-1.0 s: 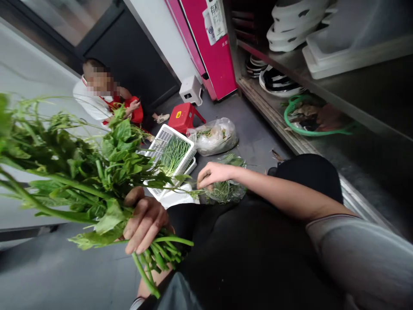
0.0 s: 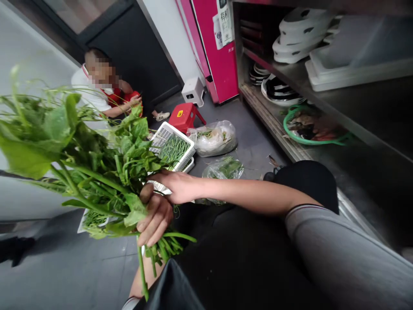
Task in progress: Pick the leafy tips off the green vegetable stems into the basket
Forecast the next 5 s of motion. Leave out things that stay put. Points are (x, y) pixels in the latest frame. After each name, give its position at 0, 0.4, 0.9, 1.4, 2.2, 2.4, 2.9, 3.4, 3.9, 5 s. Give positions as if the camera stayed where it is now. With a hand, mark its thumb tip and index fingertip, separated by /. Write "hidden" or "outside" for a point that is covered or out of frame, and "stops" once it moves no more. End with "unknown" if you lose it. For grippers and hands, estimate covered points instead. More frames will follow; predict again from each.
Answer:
bunch of leafy green vegetable stems: (103, 168) (127, 179) (171, 179) (168, 180) (165, 183) (167, 182) (164, 182) (170, 181) (170, 181) (155, 197)
left hand: (130, 189)/(152, 182) (133, 208)/(143, 199) (175, 179)/(182, 178) unknown
right hand: (162, 198)/(146, 185) (200, 167)/(197, 169) (186, 172)/(184, 167) (192, 195)/(181, 192) (186, 191)/(190, 192) (189, 202)/(192, 201) (223, 177)/(227, 175) (200, 181)/(202, 180) (217, 171)/(219, 172) (170, 192)/(173, 193)

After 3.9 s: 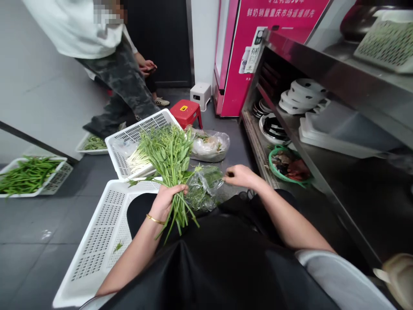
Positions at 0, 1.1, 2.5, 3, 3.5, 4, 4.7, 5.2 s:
bunch of leafy green vegetable stems: (170, 168) (149, 178) (18, 242) (32, 228) (68, 204) (112, 187) (119, 187) (119, 187)
left hand: (187, 186)/(186, 186) (166, 199)/(166, 198) (75, 238)/(80, 231) (75, 229)/(78, 227) (110, 207)/(109, 206) (140, 201)/(139, 197) (146, 203)/(143, 200) (146, 206)/(143, 201)
right hand: (220, 173)/(220, 175) (173, 178)/(174, 180) (106, 230)/(111, 228) (120, 223)/(124, 222) (141, 203)/(148, 202) (138, 193)/(144, 192) (173, 164)/(177, 172) (148, 195)/(151, 196)

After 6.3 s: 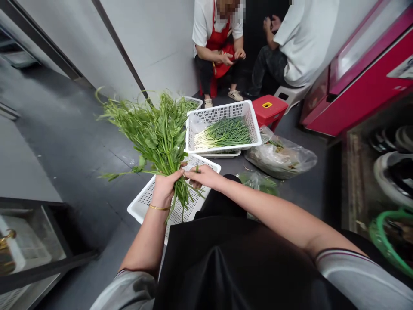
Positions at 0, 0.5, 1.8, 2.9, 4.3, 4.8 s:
bunch of leafy green vegetable stems: (160, 146) (139, 147) (272, 151) (260, 156) (261, 160) (262, 166)
left hand: (185, 170)/(182, 164) (173, 168)/(172, 164) (283, 184)/(273, 179) (269, 187)/(262, 184) (273, 193)/(263, 186) (267, 197)/(259, 187)
right hand: (183, 177)/(187, 183) (185, 183)/(188, 184) (385, 181)/(374, 182) (360, 182)/(350, 181) (281, 184)/(283, 183) (282, 194)/(284, 195)

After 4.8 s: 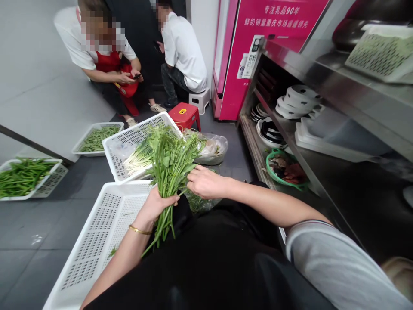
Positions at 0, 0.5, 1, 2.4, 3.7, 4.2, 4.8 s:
bunch of leafy green vegetable stems: (169, 174) (159, 173) (161, 164) (162, 168) (165, 174) (165, 178) (162, 179)
left hand: (181, 198)/(175, 193) (174, 192)/(168, 192) (176, 194)/(169, 191) (175, 195)/(169, 190) (177, 195)/(171, 192) (175, 201)/(171, 200) (174, 203)/(170, 199)
right hand: (190, 189)/(195, 188) (224, 168)/(224, 170) (222, 159)/(216, 158) (233, 187)/(222, 181) (200, 182)/(198, 175) (198, 179)/(201, 177) (233, 158)/(228, 161)

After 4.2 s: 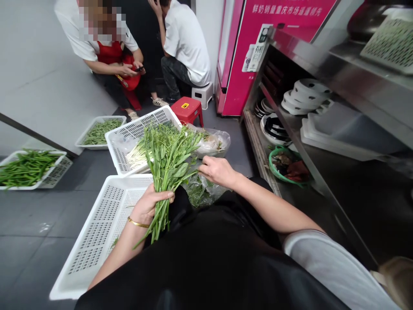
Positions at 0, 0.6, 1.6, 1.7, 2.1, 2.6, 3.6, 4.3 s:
bunch of leafy green vegetable stems: (165, 171) (162, 172) (182, 169) (181, 168) (184, 162) (182, 161) (166, 169) (185, 160)
handful of plucked green leaves: hidden (241, 162) (215, 186) (213, 188) (203, 198) (214, 182) (240, 166) (221, 197)
left hand: (176, 194)/(171, 193) (174, 195)/(170, 191) (188, 192)/(186, 188) (189, 193)/(187, 189) (193, 189)/(190, 184) (193, 185)/(191, 180) (173, 192)/(172, 190) (189, 193)/(188, 188)
right hand: (199, 173)/(202, 171) (236, 152)/(230, 155) (194, 187)/(196, 186) (191, 191)/(194, 192) (192, 184)/(196, 193) (205, 183)/(208, 188) (235, 152)/(229, 156) (207, 180)/(207, 187)

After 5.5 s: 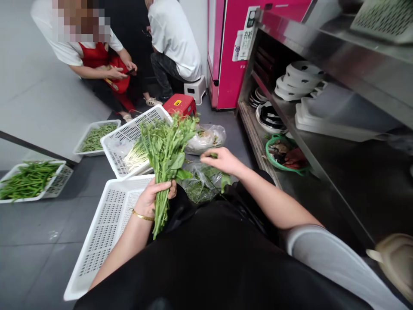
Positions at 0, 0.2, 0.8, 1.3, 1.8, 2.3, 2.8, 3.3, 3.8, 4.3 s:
bunch of leafy green vegetable stems: (166, 164) (172, 166) (166, 164) (162, 163) (162, 160) (164, 161) (151, 167) (155, 163) (163, 165) (177, 165)
handful of plucked green leaves: (223, 175) (211, 175) (221, 187) (245, 172) (253, 169) (246, 174) (240, 179) (227, 162) (220, 191) (208, 196)
left hand: (174, 185)/(174, 182) (178, 187)/(179, 185) (181, 185)/(179, 181) (179, 183)/(174, 181) (178, 183)/(175, 180) (180, 181)/(174, 179) (165, 188)/(164, 183) (171, 185)/(165, 184) (175, 190)/(169, 187) (184, 189)/(179, 181)
right hand: (202, 161)/(203, 163) (191, 153)/(197, 159) (206, 164)/(216, 171) (228, 163)/(222, 160) (235, 151)/(233, 151) (211, 170)/(209, 166) (214, 172)/(219, 172) (230, 140)/(229, 149) (193, 184)/(202, 185) (186, 201)/(191, 199)

